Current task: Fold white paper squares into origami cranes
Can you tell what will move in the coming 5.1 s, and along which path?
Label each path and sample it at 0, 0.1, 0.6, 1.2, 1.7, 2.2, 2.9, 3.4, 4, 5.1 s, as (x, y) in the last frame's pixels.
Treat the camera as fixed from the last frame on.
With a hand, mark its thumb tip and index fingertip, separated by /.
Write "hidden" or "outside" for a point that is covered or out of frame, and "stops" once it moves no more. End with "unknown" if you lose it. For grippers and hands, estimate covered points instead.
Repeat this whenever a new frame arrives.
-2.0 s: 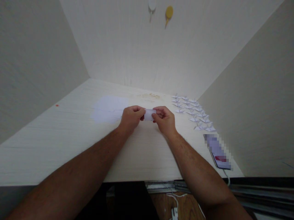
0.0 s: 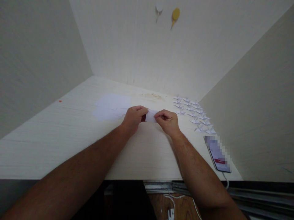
folded white paper square: (151, 116) (151, 116) (153, 113) (152, 115) (151, 115) (150, 115) (150, 115) (150, 112) (152, 112) (155, 106)
left hand: (150, 111)/(149, 113) (152, 112)/(151, 112) (154, 113)/(151, 108) (155, 114)/(151, 115) (152, 112)/(149, 113) (154, 115)/(150, 114) (154, 114)/(150, 114) (154, 112)/(150, 112) (155, 114)/(152, 105) (153, 110)/(151, 108)
right hand: (157, 118)/(154, 118) (157, 117)/(155, 118) (153, 115)/(157, 110) (151, 114)/(153, 118) (151, 114)/(153, 119) (152, 115)/(153, 119) (151, 114)/(154, 120) (151, 113)/(151, 115) (157, 112)/(155, 114) (157, 112)/(155, 110)

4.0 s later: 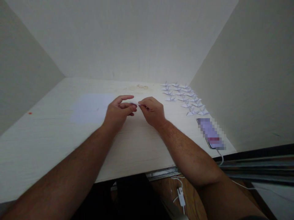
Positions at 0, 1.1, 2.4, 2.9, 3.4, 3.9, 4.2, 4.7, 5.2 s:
folded white paper square: (135, 105) (135, 98) (136, 100) (136, 101) (135, 106) (131, 105) (133, 108) (129, 107) (130, 108)
left hand: (137, 106)/(133, 98) (133, 103)/(132, 101) (136, 104)/(133, 106) (135, 104)/(134, 105) (136, 109)/(132, 102) (135, 106)/(132, 106) (136, 107)/(133, 108) (132, 103)/(128, 107) (133, 103)/(130, 108)
right hand: (140, 104)/(138, 106) (139, 104)/(137, 102) (140, 103)/(143, 105) (140, 103)/(143, 105) (139, 107)/(144, 104) (134, 107)/(137, 107) (136, 108)/(138, 111) stops

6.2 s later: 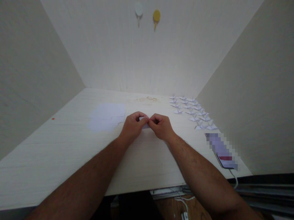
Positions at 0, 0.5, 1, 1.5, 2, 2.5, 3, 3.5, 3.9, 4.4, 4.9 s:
folded white paper square: (145, 122) (143, 122) (146, 121) (145, 118) (147, 117) (146, 116) (148, 120) stops
left hand: (149, 118)/(148, 119) (146, 116)/(144, 117) (146, 115)/(144, 117) (146, 116)/(142, 116) (146, 118)/(142, 115) (147, 119)/(142, 118) (147, 118)/(146, 122) (144, 117)/(144, 122) stops
right hand: (148, 122)/(150, 126) (147, 121)/(148, 127) (150, 119)/(150, 123) (147, 121)/(151, 119) (150, 116)/(154, 115) (151, 117)/(152, 115) (151, 117)/(151, 118) (151, 120)/(146, 121) (151, 120)/(147, 120) (149, 119)/(152, 122) (149, 119)/(152, 122)

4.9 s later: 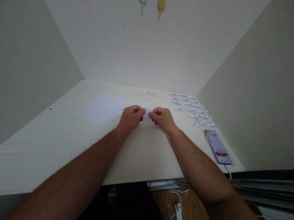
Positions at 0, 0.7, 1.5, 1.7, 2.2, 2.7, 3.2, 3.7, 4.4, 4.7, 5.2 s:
left hand: (145, 110)/(143, 117) (146, 110)/(143, 115) (149, 113)/(146, 115) (147, 112)/(145, 115) (148, 114)/(146, 115) (148, 110)/(145, 112) (148, 113)/(148, 111) (147, 116)/(145, 111) (149, 117)/(147, 114) (149, 114)/(145, 108) (149, 113)/(146, 112)
right hand: (149, 113)/(151, 117) (148, 114)/(152, 116) (147, 114)/(150, 118) (147, 115)/(150, 118) (146, 116)/(149, 120) (147, 114)/(151, 118) (148, 116)/(145, 115) (149, 116)/(148, 116) (149, 114)/(150, 116) (147, 114)/(151, 108) (150, 113)/(150, 112)

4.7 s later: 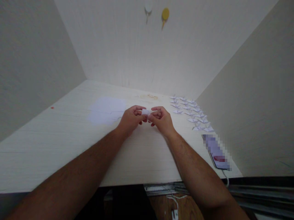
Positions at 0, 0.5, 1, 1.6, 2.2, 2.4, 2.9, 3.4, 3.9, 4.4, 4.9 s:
right hand: (148, 116)/(152, 111) (151, 115)/(150, 115) (150, 116)/(150, 115) (150, 116)/(151, 115) (153, 111)/(152, 110) (151, 112)/(152, 113) (151, 114)/(151, 111) (153, 113)/(153, 111) (154, 113)/(154, 111) (151, 113)/(153, 115) (149, 114)/(151, 112)

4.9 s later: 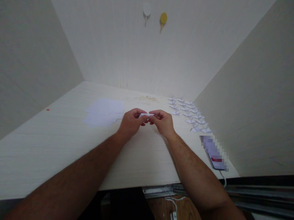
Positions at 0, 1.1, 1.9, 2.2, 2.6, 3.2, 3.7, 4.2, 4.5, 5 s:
folded white paper square: (147, 116) (146, 116) (146, 118) (146, 118) (145, 117) (146, 120) (146, 119) (146, 118) (146, 117) (146, 123)
right hand: (148, 116)/(150, 114) (150, 116)/(150, 117) (150, 116)/(150, 118) (149, 116)/(150, 118) (147, 116)/(149, 119) (148, 117)/(149, 120) (147, 117)/(149, 120) (150, 117)/(150, 119) (151, 116)/(153, 119) (148, 120)/(149, 123)

